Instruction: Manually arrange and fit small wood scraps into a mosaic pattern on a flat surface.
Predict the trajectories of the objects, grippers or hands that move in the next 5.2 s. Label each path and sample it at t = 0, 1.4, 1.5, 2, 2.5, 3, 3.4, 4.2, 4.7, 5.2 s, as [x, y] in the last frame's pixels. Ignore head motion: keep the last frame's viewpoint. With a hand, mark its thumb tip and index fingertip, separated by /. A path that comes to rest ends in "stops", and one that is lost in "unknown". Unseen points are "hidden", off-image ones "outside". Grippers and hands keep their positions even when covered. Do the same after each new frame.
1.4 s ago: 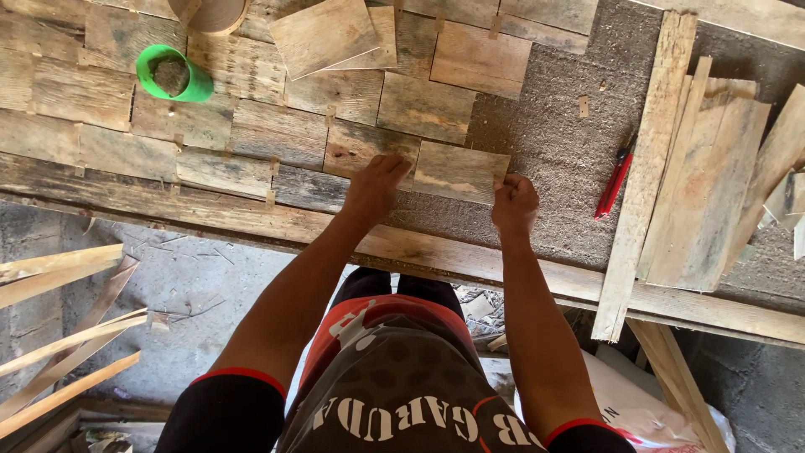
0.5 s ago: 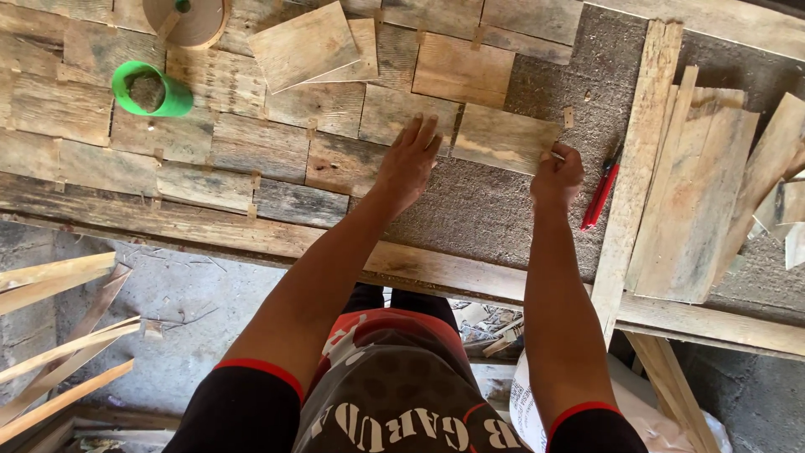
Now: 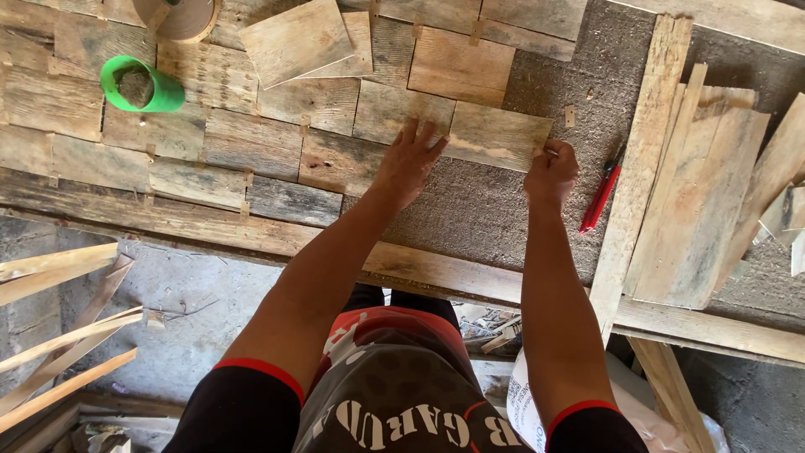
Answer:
light tan wood tile: [296, 43] [296, 43] [296, 43] [296, 43] [296, 43] [296, 43] [296, 43] [294, 34] [427, 77] [452, 209]
left hand: [420, 168]/[448, 135] [423, 165]/[444, 136] [423, 165]/[443, 135] [414, 168]/[441, 135] [314, 143]/[320, 120] [321, 197]/[304, 166] [321, 201]/[305, 169] [320, 201]/[305, 169] [324, 199]/[312, 168] [336, 203]/[327, 173]
right hand: [539, 152]/[545, 145] [524, 155]/[532, 147] [519, 155]/[536, 139] [444, 152]/[453, 117] [443, 151]/[452, 115] [405, 176]/[401, 144] [382, 178]/[378, 146] [323, 82]/outside [414, 131]/[415, 101] [470, 210]/[480, 184]

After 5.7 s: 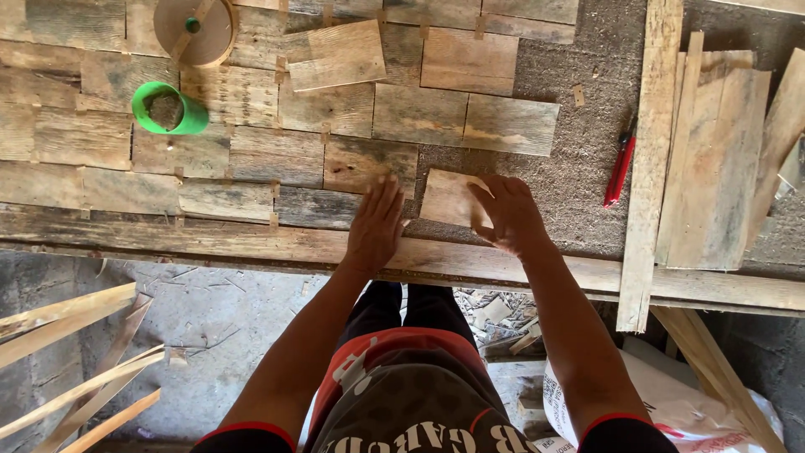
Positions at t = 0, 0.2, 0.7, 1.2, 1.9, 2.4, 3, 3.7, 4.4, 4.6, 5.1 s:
light tan wood tile: [463, 201] [465, 188] [461, 175] [462, 174] [461, 172] [462, 174] [461, 174] stops
left hand: [406, 217]/[399, 185] [412, 218]/[405, 187] [413, 218]/[414, 188] [413, 218]/[416, 188] [414, 217]/[416, 188] [414, 217]/[415, 189] [414, 218]/[415, 189] [413, 213]/[413, 185] [331, 194]/[330, 176] [318, 207]/[307, 189] [329, 208]/[314, 189]
right hand: [473, 224]/[471, 184] [473, 206]/[469, 176] [472, 203]/[456, 164] [470, 202]/[454, 164] [469, 189]/[456, 165] [510, 178]/[513, 163] [499, 182]/[501, 178] [501, 187]/[504, 174] [518, 181]/[522, 170] [537, 178]/[536, 169] [464, 180]/[466, 163]

